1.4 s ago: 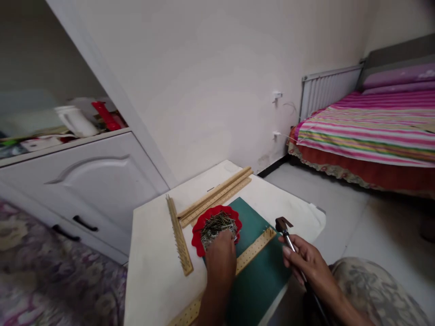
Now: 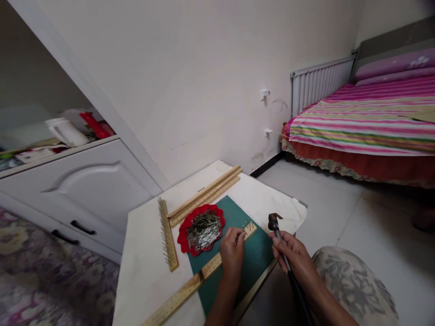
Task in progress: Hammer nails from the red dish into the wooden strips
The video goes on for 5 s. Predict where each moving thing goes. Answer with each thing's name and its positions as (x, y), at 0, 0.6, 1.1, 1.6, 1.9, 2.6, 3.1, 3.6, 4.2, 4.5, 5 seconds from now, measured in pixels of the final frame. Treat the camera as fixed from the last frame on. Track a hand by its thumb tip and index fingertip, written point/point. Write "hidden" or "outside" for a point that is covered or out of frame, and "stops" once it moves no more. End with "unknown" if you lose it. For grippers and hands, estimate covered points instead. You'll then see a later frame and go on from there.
claw hammer with black handle: (285, 256) (278, 255) (261, 251) (257, 252) (264, 252) (263, 256) (262, 254) (262, 257) (263, 259) (263, 258) (270, 255)
metal nail: hidden hidden hidden hidden hidden hidden hidden hidden (242, 258) (242, 256) (233, 233)
left hand: (243, 233)/(246, 236) (244, 233)/(247, 236) (245, 234)/(248, 238) (243, 236)/(247, 241) (244, 235)/(248, 238) (202, 236)/(206, 233) (204, 238)/(207, 240) (197, 246)/(201, 240) (239, 260)/(239, 256) (246, 257)/(247, 256) (235, 233)/(239, 237)
right hand: (274, 236)/(271, 238) (268, 237)/(264, 240) (252, 234)/(248, 239) (248, 235)/(244, 241) (255, 235)/(250, 238) (256, 242)/(252, 246) (256, 242)/(251, 245) (255, 243)/(251, 245) (249, 249)/(250, 245) (252, 248)/(251, 245) (260, 241)/(257, 242)

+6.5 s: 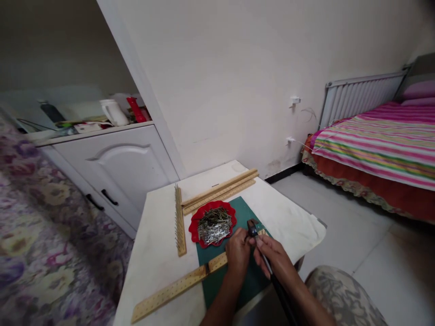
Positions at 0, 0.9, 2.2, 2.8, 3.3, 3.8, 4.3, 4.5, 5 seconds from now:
claw hammer with black handle: (266, 259) (272, 265) (272, 266) (272, 264) (274, 265) (290, 264) (289, 262) (288, 262) (270, 263)
metal nail: hidden hidden (219, 233) (235, 242) (255, 255) (246, 241) stops
left hand: (248, 237)/(252, 242) (218, 231)/(217, 232) (220, 235)/(223, 233) (233, 237)/(231, 239) (249, 252)/(247, 250) (250, 243)/(249, 243) (253, 240)/(256, 241) (254, 240)/(256, 242) (252, 243)/(255, 243)
right hand: (258, 238)/(255, 246) (266, 248)/(260, 252) (266, 249)/(260, 252) (261, 252)/(259, 247) (264, 253)/(261, 247) (278, 245)/(274, 241) (281, 244)/(276, 241) (279, 244)/(274, 242) (261, 243)/(256, 248)

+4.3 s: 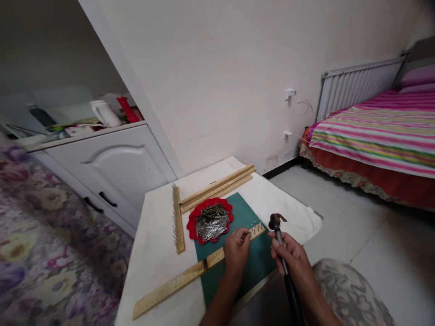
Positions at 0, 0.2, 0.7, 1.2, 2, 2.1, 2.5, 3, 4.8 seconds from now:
claw hammer with black handle: (283, 255) (281, 256) (264, 257) (263, 258) stops
right hand: (274, 238)/(270, 235) (272, 238)/(269, 236) (255, 238)/(250, 243) (254, 241)/(251, 247) (259, 247)/(255, 251) (259, 247)/(255, 251) (260, 246)/(255, 251) (259, 247)/(254, 250) (255, 250)/(252, 253)

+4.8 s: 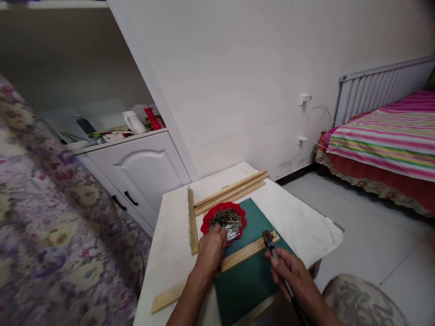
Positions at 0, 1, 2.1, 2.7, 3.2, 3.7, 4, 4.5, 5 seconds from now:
claw hammer with black handle: (281, 268) (282, 268) (290, 265) (275, 261) (269, 260) (278, 265) (280, 263) (281, 264) (282, 268)
metal nail: hidden (265, 262) (255, 235) (254, 236) (252, 238) (258, 242) (258, 242) (258, 242) hidden
left hand: (226, 236)/(226, 240) (258, 258)/(260, 261) (257, 235)/(260, 239) (257, 239)/(260, 241) (254, 243)/(258, 244) (249, 247)/(253, 247) (227, 234)/(228, 234) (224, 234)/(225, 236) (253, 267)/(254, 274)
right hand: (271, 256)/(268, 258) (267, 256)/(269, 251) (278, 250)/(276, 249) (268, 243)/(262, 246) (261, 242)/(259, 248) (271, 248)/(266, 250) (274, 248)/(268, 249) (274, 248)/(269, 251) (269, 251)/(268, 250)

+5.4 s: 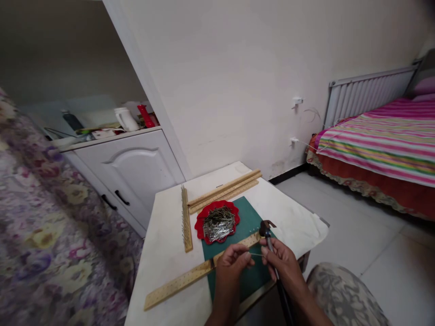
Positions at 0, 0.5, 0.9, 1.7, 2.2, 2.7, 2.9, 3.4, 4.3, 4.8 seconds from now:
metal nail: (256, 254) (246, 243) (248, 236) (246, 238) (247, 238) (250, 237) (250, 237) (250, 237) (250, 237) hidden
left hand: (250, 254)/(248, 251) (249, 244)/(249, 246) (252, 237)/(254, 241) (248, 242)/(251, 247) (248, 243)/(252, 247) (249, 247)/(252, 246) (232, 240)/(236, 240) (225, 220)/(227, 221) (226, 229)/(228, 231) (230, 241)/(235, 241)
right hand: (263, 247)/(262, 245) (269, 241)/(267, 244) (273, 241)/(269, 242) (257, 241)/(253, 247) (257, 242)/(253, 248) (271, 240)/(265, 243) (269, 242)/(264, 244) (269, 244)/(263, 247) (264, 245)/(263, 253) (260, 248)/(260, 245)

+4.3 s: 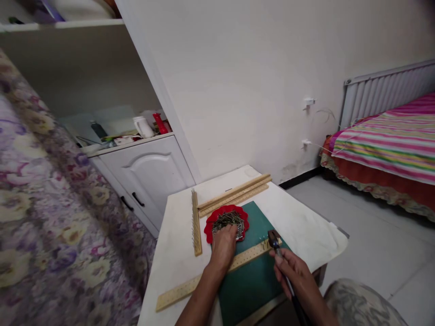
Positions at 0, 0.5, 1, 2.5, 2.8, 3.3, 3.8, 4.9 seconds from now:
claw hammer with black handle: (284, 269) (285, 269) (287, 270) (279, 267) (269, 265) (270, 264) (278, 266) (281, 269)
metal nail: hidden hidden (268, 266) (252, 240) (250, 243) (251, 242) (256, 245) hidden
left hand: (235, 234)/(238, 236) (240, 247)/(245, 247) (265, 266)/(271, 272) (256, 241)/(259, 244) (254, 245)/(257, 247) (255, 245)/(258, 246) (236, 232)/(240, 228) (261, 259)/(261, 258)
right hand: (276, 253)/(274, 261) (272, 256)/(272, 253) (272, 256)/(274, 252) (269, 248)/(265, 251) (258, 244)/(259, 254) (260, 246)/(258, 252) (269, 250)/(265, 252) (269, 258)/(268, 253)

